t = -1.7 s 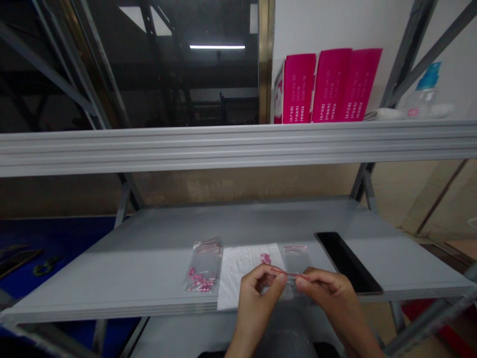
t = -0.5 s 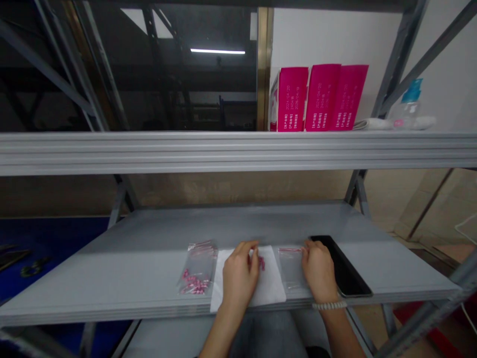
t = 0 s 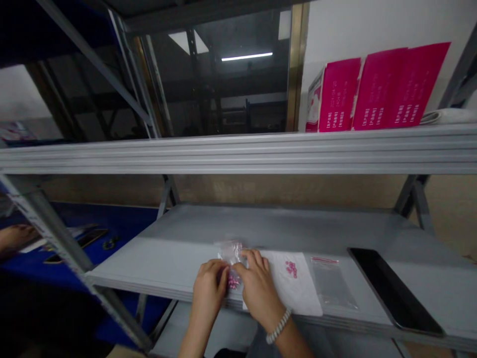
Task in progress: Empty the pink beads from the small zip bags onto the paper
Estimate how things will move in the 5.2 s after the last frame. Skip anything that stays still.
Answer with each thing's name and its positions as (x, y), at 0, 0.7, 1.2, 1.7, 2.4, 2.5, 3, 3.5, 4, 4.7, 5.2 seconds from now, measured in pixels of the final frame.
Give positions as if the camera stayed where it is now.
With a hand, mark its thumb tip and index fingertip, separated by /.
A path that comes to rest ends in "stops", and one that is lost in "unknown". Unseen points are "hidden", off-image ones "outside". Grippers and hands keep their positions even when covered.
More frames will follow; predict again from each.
small clear zip bag: (232, 261) (257, 272) (270, 282) (280, 286) (280, 290) (277, 290) (275, 301) (277, 298) (276, 306) (271, 260) (275, 260)
left hand: (226, 266)/(230, 268) (235, 285)/(242, 288) (264, 283)/(263, 290) (288, 284)/(275, 302) (269, 292)/(271, 307) (263, 289)/(264, 305) (285, 319)/(281, 276) (285, 304)/(293, 288) (279, 298)/(294, 287) (278, 267)/(282, 251) (279, 272)/(284, 254)
right hand: (247, 273)/(230, 271) (269, 262)/(270, 274) (275, 287)/(280, 292) (276, 303)/(281, 304) (284, 299)/(287, 307) (288, 299)/(295, 307) (294, 303)/(297, 307) (286, 298)/(281, 294) (282, 305)/(277, 317) (300, 282)/(289, 280) (291, 282)/(284, 276)

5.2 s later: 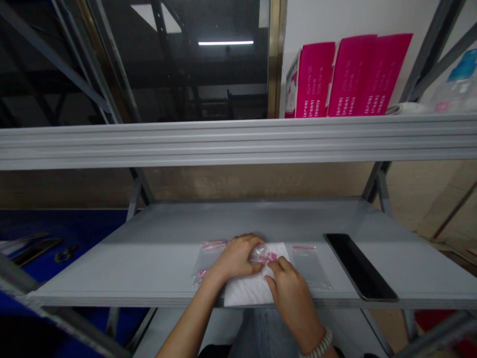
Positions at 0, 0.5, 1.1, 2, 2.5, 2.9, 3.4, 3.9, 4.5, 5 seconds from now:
small clear zip bag: (257, 255) (256, 255) (273, 276) (281, 303) (288, 302) (292, 301) (313, 270) stops
small clear zip bag: (208, 259) (208, 259) (208, 259) (208, 259) (208, 259) (208, 259) (208, 259) (208, 259) (209, 267) (247, 280)
left hand: (261, 265)/(266, 248) (259, 264)/(264, 245) (272, 294)/(264, 262) (277, 280)/(280, 290) (282, 278)/(283, 289) (284, 277)/(286, 287) (296, 250)/(301, 253) (241, 259)/(242, 247) (202, 268)/(205, 271) (227, 297)/(237, 298)
right hand: (272, 274)/(266, 269) (275, 268)/(267, 271) (278, 267)/(279, 277) (278, 278)/(284, 290) (289, 276)/(291, 287) (298, 276)/(299, 285) (319, 250)/(316, 251) (310, 253)/(299, 244) (236, 283)/(213, 270) (266, 266)/(270, 277)

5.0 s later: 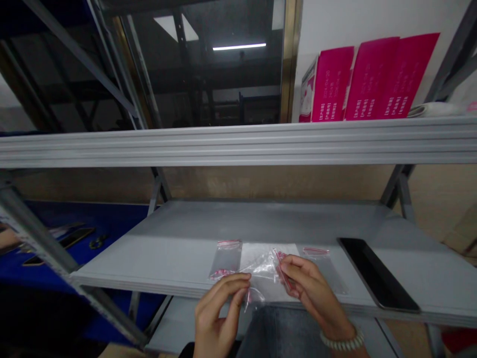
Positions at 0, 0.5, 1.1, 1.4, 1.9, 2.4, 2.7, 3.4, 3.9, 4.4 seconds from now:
small clear zip bag: (262, 273) (271, 291) (275, 299) (278, 299) (279, 301) (282, 301) (282, 301) (280, 303) stops
left hand: (241, 289)/(251, 291) (254, 291)/(256, 303) (278, 283)/(269, 311) (281, 286)/(277, 313) (282, 286)/(275, 312) (282, 286)/(278, 313) (285, 286)/(277, 311) (280, 289)/(273, 308) (281, 284)/(274, 308) (277, 292)/(277, 314)
right hand: (279, 263)/(282, 274) (273, 295)/(279, 300) (271, 305)/(271, 307) (276, 302)/(281, 306) (274, 298)/(279, 307) (277, 294)/(283, 302) (278, 292)/(284, 302) (273, 290)/(280, 306) (268, 298)/(279, 310) (273, 292)/(277, 311)

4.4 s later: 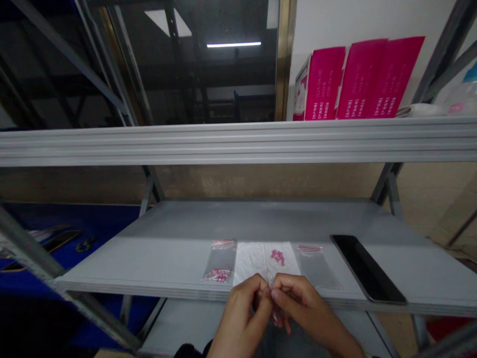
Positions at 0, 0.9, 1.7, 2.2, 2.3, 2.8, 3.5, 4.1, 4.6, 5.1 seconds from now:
small clear zip bag: (271, 300) (270, 302) (264, 308) (260, 281) (257, 265) (259, 252) (263, 251) (263, 251) (262, 254) (261, 258)
left hand: (272, 290)/(272, 312) (281, 322)/(279, 271) (277, 305)/(284, 288) (272, 282)/(271, 259) (268, 271)/(266, 247) (265, 263)/(269, 247) (265, 266)/(271, 247) (262, 263)/(269, 249) unknown
right hand: (267, 291)/(271, 309) (284, 303)/(290, 308) (276, 295)/(274, 309) (295, 268)/(283, 267) (290, 269)/(281, 268) (282, 272)/(270, 268) (279, 272)/(270, 268) (278, 273)/(270, 267) (279, 273)/(269, 265) (266, 261)/(268, 248)

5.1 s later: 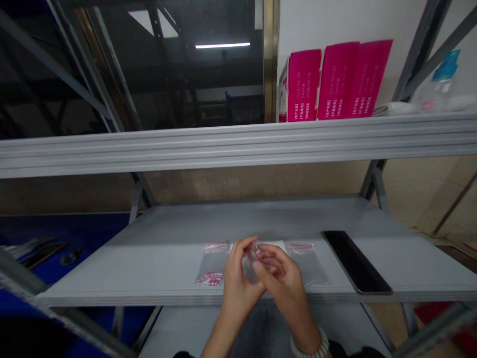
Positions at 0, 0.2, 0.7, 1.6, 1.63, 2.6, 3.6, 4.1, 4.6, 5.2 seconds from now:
small clear zip bag: (252, 260) (262, 270) (288, 283) (286, 303) (286, 303) (313, 274) (304, 261) stops
small clear zip bag: (212, 264) (212, 264) (212, 264) (212, 264) (212, 264) (212, 264) (208, 266) (214, 266) (231, 288) (236, 298)
left hand: (269, 267)/(257, 241) (271, 277)/(258, 248) (276, 288)/(274, 281) (282, 281)/(283, 292) (282, 282)/(283, 292) (299, 251)/(302, 257) (205, 278)/(213, 269) (213, 280)/(222, 278) (223, 291)/(233, 295) (259, 301)/(255, 314)
right hand: (256, 262)/(259, 249) (270, 256)/(267, 258) (292, 255)/(290, 258) (285, 287)/(286, 292) (285, 287)/(287, 292) (317, 253)/(315, 257) (228, 277)/(210, 270) (258, 246)/(245, 259) (263, 283)/(267, 291) (254, 307)/(263, 306)

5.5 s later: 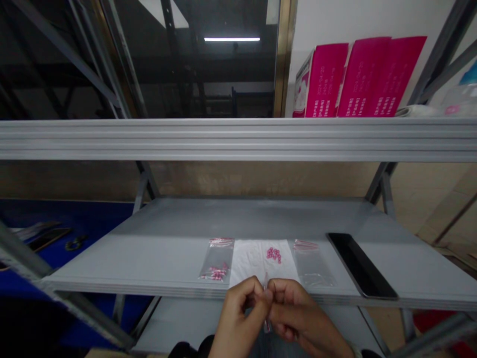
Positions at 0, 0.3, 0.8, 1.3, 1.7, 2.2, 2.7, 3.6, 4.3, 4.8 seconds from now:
small clear zip bag: (267, 299) (267, 297) (268, 291) (267, 299) (257, 309) (249, 253) (259, 249) (259, 248) (279, 303) (291, 303)
left hand: (272, 290)/(261, 313) (269, 287)/(265, 313) (254, 291)/(255, 310) (274, 318)/(274, 274) (271, 291)/(274, 274) (261, 260)/(263, 242) (264, 262)/(268, 246) (265, 260)/(267, 243) (273, 279)/(271, 286) (285, 284)/(284, 299)
right hand: (260, 309)/(268, 309) (264, 296)/(270, 305) (274, 294)/(284, 305) (279, 292)/(292, 304) (272, 289)/(267, 294) (279, 273)/(272, 275) (274, 272)/(264, 262) (276, 259)/(270, 255) (279, 282)/(281, 292) (284, 287)/(288, 294)

